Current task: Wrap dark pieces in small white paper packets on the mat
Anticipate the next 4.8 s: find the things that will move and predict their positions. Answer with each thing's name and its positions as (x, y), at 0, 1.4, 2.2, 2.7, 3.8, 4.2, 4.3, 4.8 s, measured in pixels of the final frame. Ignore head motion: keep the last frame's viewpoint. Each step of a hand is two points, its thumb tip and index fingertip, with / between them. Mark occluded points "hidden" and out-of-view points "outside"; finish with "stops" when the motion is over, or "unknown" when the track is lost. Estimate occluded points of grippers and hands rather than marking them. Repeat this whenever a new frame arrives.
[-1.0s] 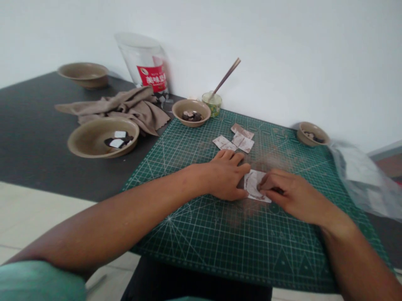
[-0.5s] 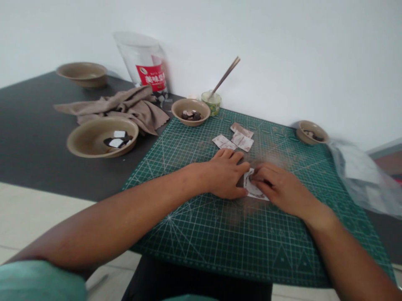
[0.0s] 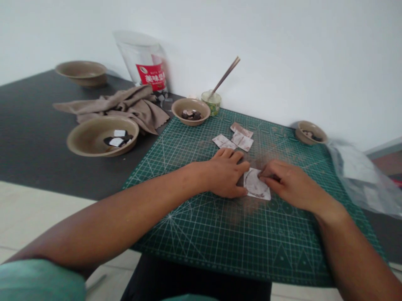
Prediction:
small dark brown flat piece: (260, 176) (264, 180) (253, 187) (264, 172) (277, 167) (281, 172) (280, 171) (272, 181)
left hand: (248, 193)/(247, 171) (249, 194)/(247, 172) (249, 194)/(247, 172) (252, 190)/(247, 169) (287, 180)/(292, 168) (292, 182)/(287, 176) (293, 179)/(288, 174) (282, 152)/(276, 165)
right hand: (260, 183)/(262, 187) (264, 185)/(263, 189) (260, 187)/(258, 191) (265, 177)/(268, 179) (286, 167)/(274, 155) (286, 173)/(271, 164) (285, 173)/(272, 163) (281, 179)/(274, 174)

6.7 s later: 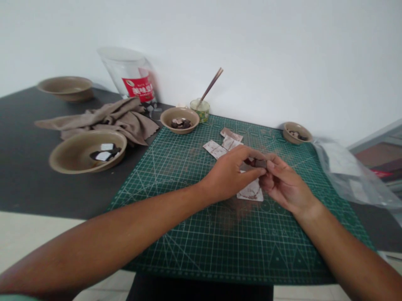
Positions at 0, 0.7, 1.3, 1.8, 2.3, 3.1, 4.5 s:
small dark brown flat piece: (260, 164) (264, 172) (261, 175) (265, 172) (263, 173) (251, 181) (247, 185)
left hand: (263, 171)/(264, 163) (272, 171)/(263, 173) (270, 163)/(267, 173) (271, 183)/(271, 170) (272, 185)/(266, 174) (239, 181)/(246, 173) (239, 195)/(237, 176)
right hand: (267, 163)/(265, 164) (267, 171)/(261, 166) (266, 176)/(255, 162) (271, 171)/(261, 160) (269, 173)/(258, 160) (252, 186)/(246, 180) (249, 190)/(247, 191)

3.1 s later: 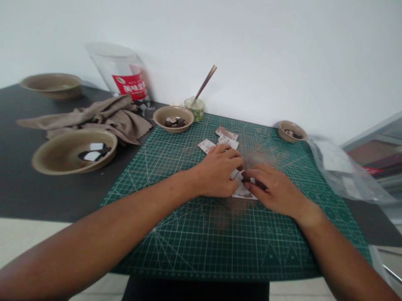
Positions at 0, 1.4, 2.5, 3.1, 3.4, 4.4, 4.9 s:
small dark brown flat piece: (246, 180) (242, 184) (240, 180) (240, 181) (246, 189) (247, 183) (237, 181)
left hand: (234, 180)/(241, 172) (234, 194)/(233, 175) stops
right hand: (248, 185)/(241, 179) (245, 189)/(242, 190) (245, 183)/(246, 186) (245, 184)/(247, 188) (246, 187)/(248, 192) (247, 186)/(248, 191) (245, 184)/(244, 188)

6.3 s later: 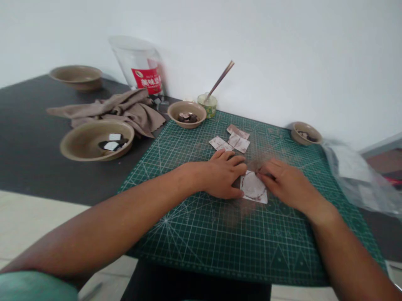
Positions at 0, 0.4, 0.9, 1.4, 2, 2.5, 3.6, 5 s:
small dark brown flat piece: (258, 173) (256, 179) (248, 189) (251, 174) (247, 185) (259, 179) (257, 192) (258, 190)
right hand: (258, 182)/(260, 186) (255, 186)/(258, 189) (254, 189)/(254, 193) (256, 184)/(257, 187) (256, 187)/(256, 191) (258, 188)/(260, 192) (257, 190)/(258, 196) (258, 191)/(258, 195)

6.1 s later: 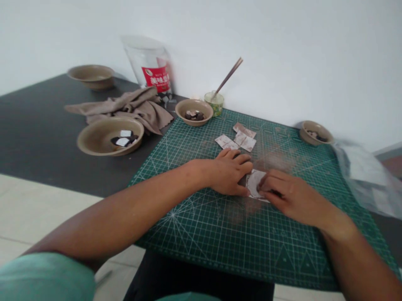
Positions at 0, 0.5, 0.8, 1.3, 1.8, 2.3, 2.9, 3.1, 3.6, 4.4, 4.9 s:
small dark brown flat piece: (259, 187) (256, 172) (254, 176) (266, 172) (262, 189) (253, 173) (255, 188) (262, 171) (258, 188) (253, 184) (264, 173)
right hand: (262, 186)/(261, 190) (262, 180)/(264, 183) (262, 181)/(264, 185) (265, 180)/(268, 184) (262, 186)/(263, 191) (260, 180)/(263, 185) (259, 186)/(259, 190) (262, 180)/(264, 184) (260, 186)/(259, 191) (261, 185)/(263, 189) (263, 182)/(265, 186)

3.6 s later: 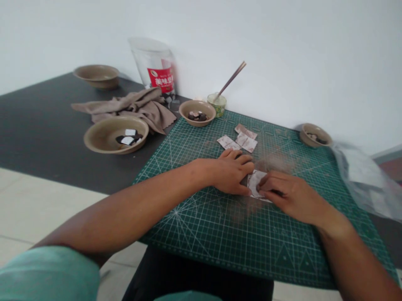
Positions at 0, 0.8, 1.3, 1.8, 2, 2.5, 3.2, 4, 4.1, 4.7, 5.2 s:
small dark brown flat piece: (259, 187) (254, 184) (265, 173) (251, 189) (264, 176) (254, 181) (253, 179) (262, 172) (261, 187) (262, 171) (251, 187)

